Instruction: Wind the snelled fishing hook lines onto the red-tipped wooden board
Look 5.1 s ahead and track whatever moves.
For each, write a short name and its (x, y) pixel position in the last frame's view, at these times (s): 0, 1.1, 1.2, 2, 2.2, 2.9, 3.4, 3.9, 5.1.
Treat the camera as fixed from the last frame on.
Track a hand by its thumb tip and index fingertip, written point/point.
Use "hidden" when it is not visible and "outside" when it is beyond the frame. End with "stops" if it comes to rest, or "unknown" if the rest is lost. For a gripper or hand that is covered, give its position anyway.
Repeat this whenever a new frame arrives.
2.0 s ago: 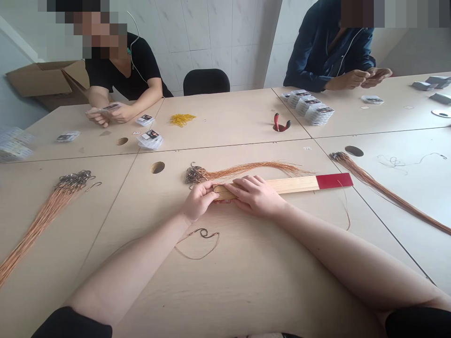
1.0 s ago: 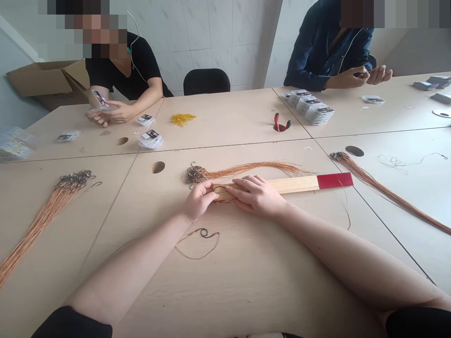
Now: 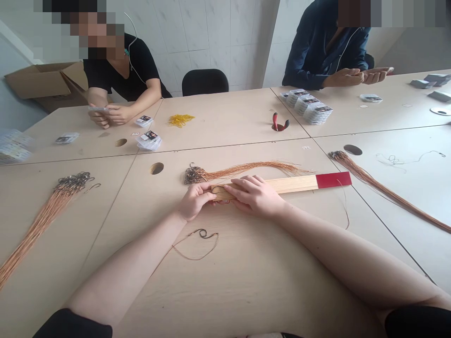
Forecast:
red-tipped wooden board: (282, 185) (281, 185) (281, 185) (281, 185) (279, 183) (278, 175) (278, 171) (288, 186) (293, 190)
snelled fishing hook with orange line: (279, 184) (278, 184) (278, 184) (278, 184) (275, 182) (274, 178) (275, 173) (278, 184) (281, 188)
left hand: (218, 195)/(225, 190) (218, 196)/(226, 189) (217, 196)/(225, 188) (216, 203)/(222, 203) (217, 207)/(225, 205) (219, 216)/(233, 212) (217, 206)/(219, 215) (215, 201)/(217, 209) (219, 197)/(226, 197)
right hand: (235, 200)/(225, 187) (235, 200)/(226, 186) (235, 200)/(226, 186) (238, 202)/(228, 191) (238, 202)/(228, 196) (242, 201)/(237, 205) (243, 196)/(227, 194) (239, 204)/(224, 191) (236, 202)/(226, 189)

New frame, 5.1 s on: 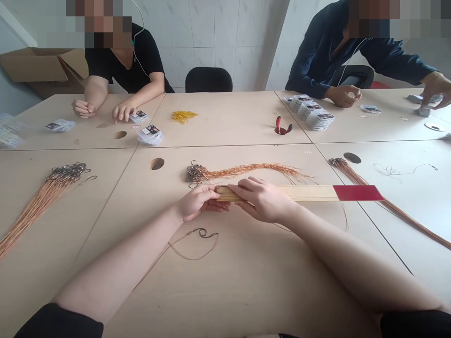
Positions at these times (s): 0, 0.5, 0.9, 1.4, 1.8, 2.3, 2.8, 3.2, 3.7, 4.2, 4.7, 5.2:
red-tipped wooden board: (297, 193) (287, 195) (286, 193) (290, 189) (285, 191) (284, 192) (286, 196) stops
left hand: (221, 196)/(228, 196) (220, 199)/(226, 201) (219, 202)/(226, 203) (216, 194)/(227, 201) (215, 189)/(227, 196) (220, 192)/(227, 195) (216, 189)/(216, 179) (217, 187)/(214, 176) (217, 187)/(212, 177) (181, 163)/(176, 164) (179, 170)/(175, 157) (185, 165)/(165, 151)
right hand: (239, 202)/(229, 188) (238, 204)/(229, 189) (241, 204)/(231, 187) (258, 201)/(248, 176) (241, 204)/(231, 189) (240, 205)/(229, 190) (237, 206)/(228, 195) stops

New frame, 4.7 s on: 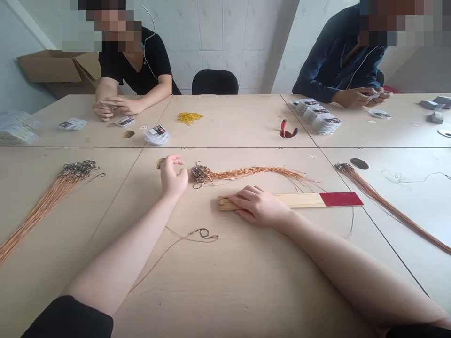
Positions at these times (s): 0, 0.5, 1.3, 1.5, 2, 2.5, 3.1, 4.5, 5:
left hand: (183, 170)/(180, 157) (189, 166)/(171, 151) (196, 171)/(197, 163) (202, 178)/(205, 175) (220, 214)/(224, 205) (220, 209)/(225, 205) (220, 209)/(224, 209) (219, 209)/(223, 209) (219, 210)/(222, 213)
right hand: (239, 210)/(229, 198) (239, 210)/(229, 199) (237, 211)/(229, 202) (236, 208)/(229, 200) (235, 209)/(230, 210) (234, 211)/(232, 211) (235, 210)/(235, 214) (238, 210)/(240, 214) (238, 211)/(241, 215)

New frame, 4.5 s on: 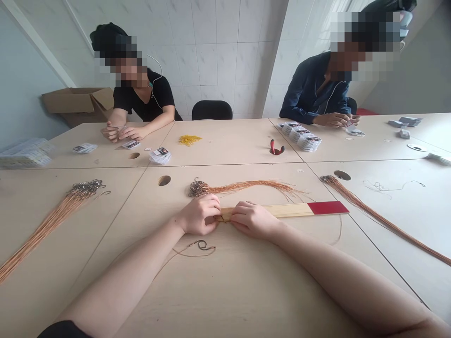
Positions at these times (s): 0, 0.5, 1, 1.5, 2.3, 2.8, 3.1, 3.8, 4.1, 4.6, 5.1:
right hand: (235, 220)/(237, 225) (235, 221)/(238, 226) (234, 224)/(224, 221) (233, 227)/(222, 222) (233, 225)/(221, 219) (234, 225)/(221, 218) (233, 229)/(221, 222) (234, 232)/(221, 223) (234, 231)/(220, 224) (232, 235)/(223, 228) (232, 230)/(222, 226)

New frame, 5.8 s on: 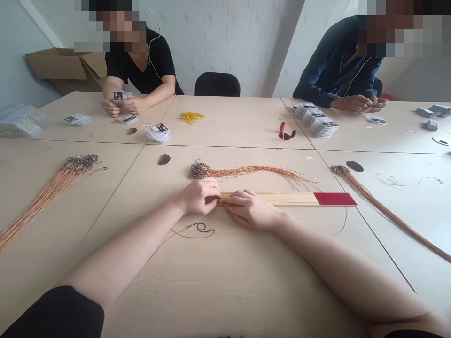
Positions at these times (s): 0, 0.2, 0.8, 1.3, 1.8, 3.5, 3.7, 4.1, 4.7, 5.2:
snelled fishing hook with orange line: (283, 198) (283, 198) (283, 198) (283, 198) (282, 198) (252, 164) (254, 163) (255, 156) (254, 163) (254, 165)
left hand: (216, 200)/(220, 202) (216, 200)/(221, 202) (217, 200)/(222, 202) (216, 199)/(219, 201) (217, 193)/(221, 195) (200, 167)/(203, 163) (197, 166)/(199, 158) (191, 164)/(195, 163) (197, 168)/(196, 167) (196, 170)/(197, 171)
right hand: (232, 213)/(222, 208) (232, 211)/(221, 206) (233, 211)/(220, 203) (232, 211)/(220, 205) (235, 207)/(222, 197) (300, 170)/(300, 173) (303, 174)/(310, 177) (319, 161)/(322, 164) (308, 167)/(312, 163) (285, 174)/(288, 156)

